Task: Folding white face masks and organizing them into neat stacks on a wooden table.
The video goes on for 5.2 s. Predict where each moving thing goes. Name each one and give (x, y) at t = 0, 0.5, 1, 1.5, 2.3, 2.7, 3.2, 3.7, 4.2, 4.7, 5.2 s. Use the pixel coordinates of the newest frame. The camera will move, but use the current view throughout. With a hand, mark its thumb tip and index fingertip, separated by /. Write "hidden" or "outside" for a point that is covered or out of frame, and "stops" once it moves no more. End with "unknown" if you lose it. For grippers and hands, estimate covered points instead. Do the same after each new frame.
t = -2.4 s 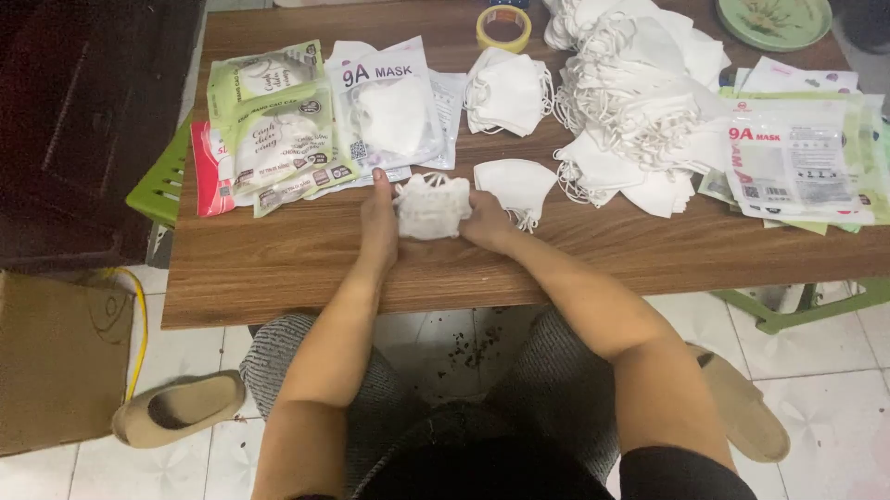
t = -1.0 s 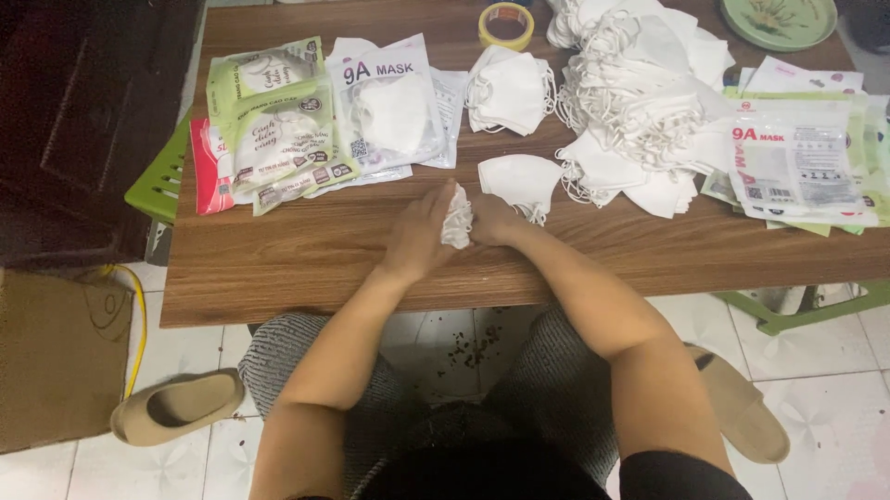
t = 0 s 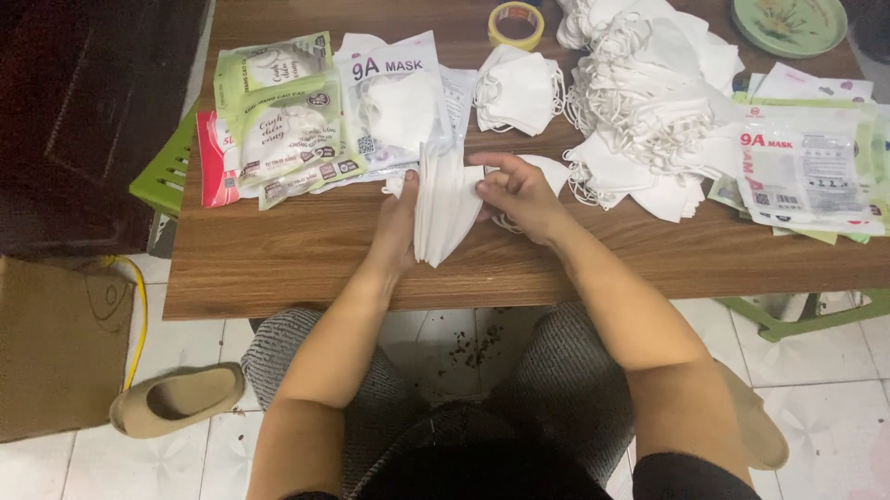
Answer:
right hand: (476, 189)/(470, 160) (469, 198)/(471, 190) (472, 197)/(462, 168) (460, 204)/(459, 189) (455, 207)/(454, 186) (460, 203)/(453, 181) (457, 202)/(452, 181) (465, 186)/(457, 166) (465, 194)/(460, 154) (462, 191)/(464, 146) (460, 194)/(457, 169)

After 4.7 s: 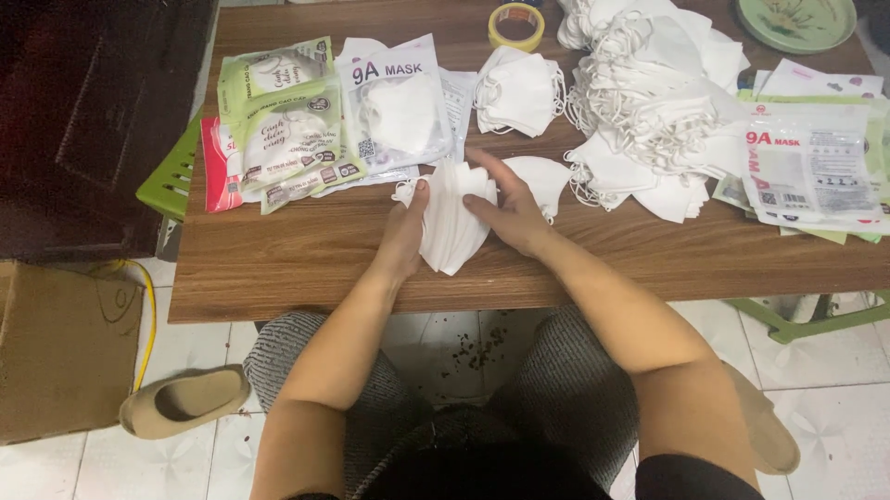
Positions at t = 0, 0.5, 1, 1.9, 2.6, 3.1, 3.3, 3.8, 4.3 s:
thick bundle of white face masks: (452, 215) (451, 217) (450, 217) (460, 222) (457, 218) (372, 196) (331, 186) (289, 199) (277, 209)
white plastic bag with red 9A MASK lettering: (812, 162) (812, 162) (812, 162) (812, 162) (812, 162) (812, 162) (847, 193) (831, 202) (507, 245)
left hand: (428, 170)/(444, 195) (431, 170)/(444, 196) (432, 170)/(442, 195) (474, 232)/(448, 164) (452, 236)/(445, 220) (387, 217)/(380, 205) (343, 214)/(346, 207) (313, 227)/(302, 215) (298, 233)/(301, 224)
right hand: (464, 192)/(466, 148) (462, 196)/(459, 170) (460, 193)/(459, 172) (465, 241)/(458, 211) (475, 228)/(475, 203) (742, 212)/(764, 201) (771, 234)/(787, 234) (856, 207)/(852, 214) (502, 172)/(501, 170)

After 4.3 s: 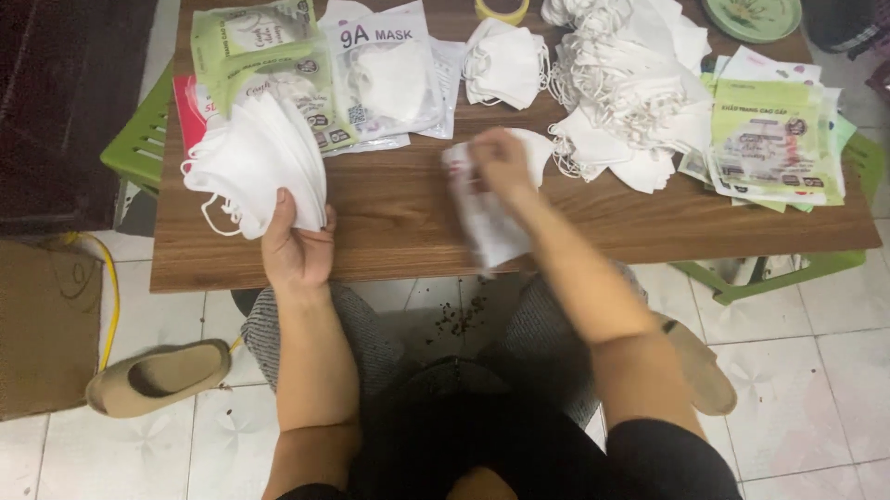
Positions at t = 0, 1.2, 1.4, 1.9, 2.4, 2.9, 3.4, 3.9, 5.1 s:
thick bundle of white face masks: (260, 164) (456, 195) (506, 126) (524, 106) (506, 136) (503, 140) (507, 134) (508, 133) (439, 245)
white plastic bag with red 9A MASK lettering: (487, 204) (400, 218) (402, 218) (373, 215) (371, 220) (378, 219) (384, 218) (382, 219) (388, 206)
left hand: (284, 189)/(285, 180) (443, 236)/(412, 193) (451, 213)/(419, 182) (430, 218)/(410, 181) (412, 215)/(412, 198) (411, 206)/(409, 203) (410, 217)/(416, 199) (412, 205)/(415, 200) (413, 201)/(415, 199)
right hand: (481, 131)/(480, 129) (471, 201)/(463, 178) (496, 130)/(515, 104) (521, 104)/(542, 82) (507, 135)/(516, 97) (503, 142)/(507, 106) (510, 137)/(516, 93) (510, 135)/(519, 88) (455, 255)/(443, 237)

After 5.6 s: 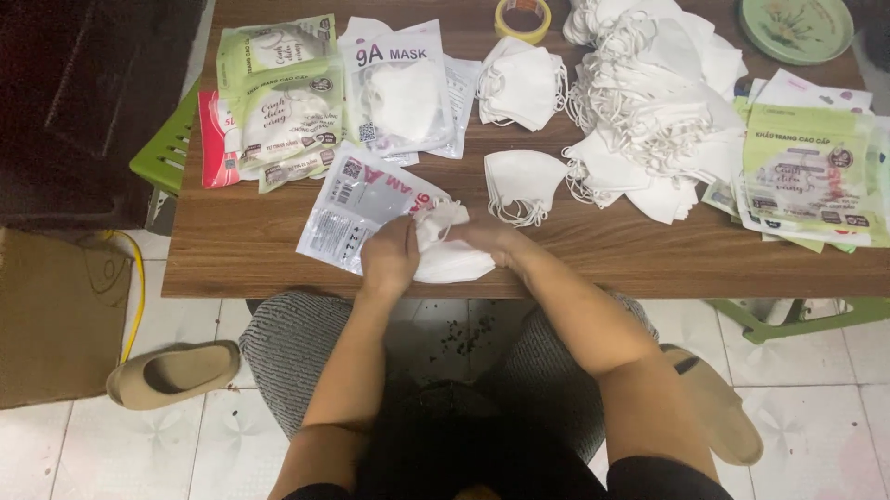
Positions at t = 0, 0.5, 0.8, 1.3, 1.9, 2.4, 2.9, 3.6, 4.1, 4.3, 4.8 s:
thick bundle of white face masks: (448, 246) (434, 238) (431, 234) (446, 201) (437, 223) (442, 235) (416, 223) (439, 239) (329, 56) (335, 86) (340, 87)
white plastic bag with red 9A MASK lettering: (371, 211) (353, 196) (347, 195) (346, 207) (378, 222) (375, 219) (415, 225) (440, 245) (328, 59) (334, 89) (340, 92)
thin stack of white face masks: (523, 183) (523, 183) (523, 183) (523, 183) (523, 183) (523, 183) (523, 183) (523, 183) (523, 183) (523, 183) (491, 185)
left hand: (413, 224)/(412, 223) (404, 219)/(403, 226) (394, 233)/(377, 206) (389, 235)/(386, 226) (398, 227)/(398, 224) (414, 228)/(403, 208) (460, 265)/(460, 256) (414, 254)/(406, 242) (296, 123)/(329, 66) (329, 154)/(342, 109) (434, 232)/(435, 203)
right hand: (448, 234)/(449, 221) (424, 229)/(430, 213) (430, 230)/(440, 214) (452, 194)/(469, 185) (436, 226)/(437, 205) (438, 231)/(440, 219) (432, 226)/(426, 212) (455, 193)/(452, 180) (536, 158)/(538, 156) (522, 182)/(528, 158) (479, 209)/(493, 165)

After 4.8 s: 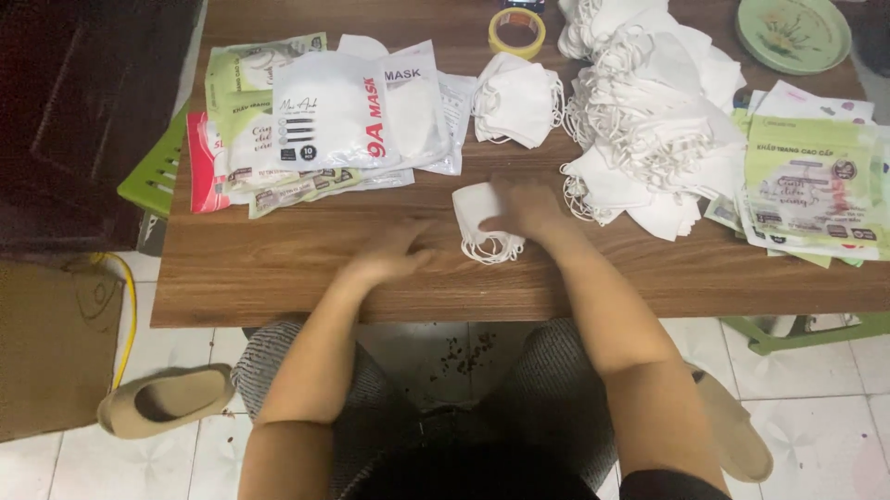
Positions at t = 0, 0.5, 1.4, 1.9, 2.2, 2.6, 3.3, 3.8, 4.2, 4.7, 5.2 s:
white folded face mask: hidden hidden (501, 214) (459, 217) (425, 220) (435, 228) (439, 231) (436, 253) (431, 264) hidden hidden
white folded face mask: hidden hidden hidden hidden hidden (513, 213) (525, 207) (481, 245) (468, 252) (450, 238) (448, 238)
left hand: (433, 255)/(433, 225) (426, 248)/(429, 215) (414, 228)/(411, 204) (439, 209)/(437, 202) (407, 197)/(417, 195) (409, 201)/(419, 199) (422, 211)/(427, 208) (441, 222)/(447, 219) (444, 221)/(451, 219) (427, 215)/(435, 211) (427, 215)/(434, 212)
right hand: (479, 227)/(492, 182) (546, 128)/(553, 135) (527, 202)/(528, 187) (497, 189)/(496, 182) (471, 222)/(479, 183) (494, 228)/(509, 176) (517, 217)/(528, 180) (474, 234)/(474, 226) (464, 236)/(465, 231) (517, 203)/(515, 179) (522, 215)/(530, 189)

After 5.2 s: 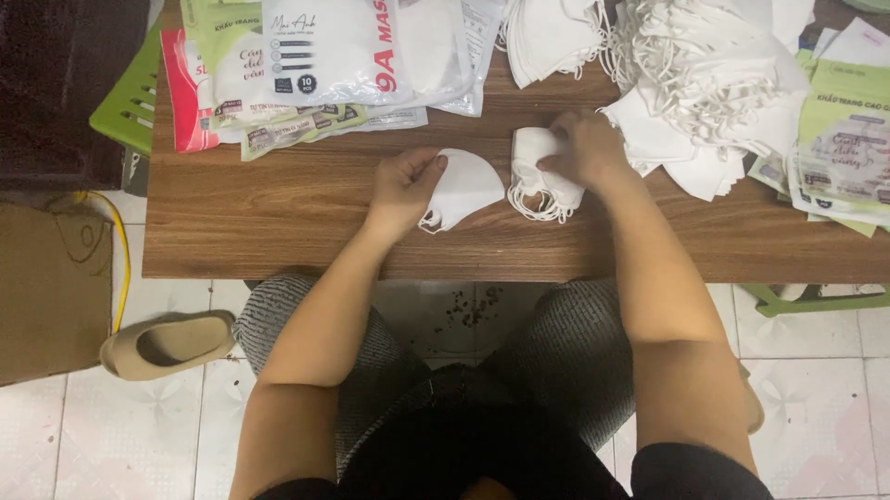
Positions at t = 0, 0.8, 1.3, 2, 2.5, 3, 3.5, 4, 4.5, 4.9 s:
white folded face mask: (463, 186) (445, 189) hidden hidden hidden hidden hidden hidden hidden hidden
white folded face mask: (542, 160) (500, 197) (479, 203) (461, 183) (460, 183) (459, 180) hidden hidden hidden hidden
white folded face mask: hidden hidden hidden (539, 155) (539, 155) (542, 160) (488, 189) (478, 194) (466, 181) (466, 186)
left hand: (440, 159)/(448, 155) (448, 158)/(456, 155) (455, 167)/(467, 169) (444, 160)/(450, 155) (442, 158)/(447, 151) (436, 156)/(439, 150) (445, 154)/(451, 152) (459, 162)/(462, 156) (434, 157)/(440, 137) (430, 169)/(448, 158)
right hand: (543, 162)/(554, 131) (495, 187)/(500, 175) (476, 180)/(478, 179) (540, 164)/(548, 127) (538, 163)/(546, 111) (545, 131)/(540, 122) (490, 155)/(489, 148) (479, 162)/(479, 157) (543, 163)/(549, 124) (549, 140)/(547, 125)

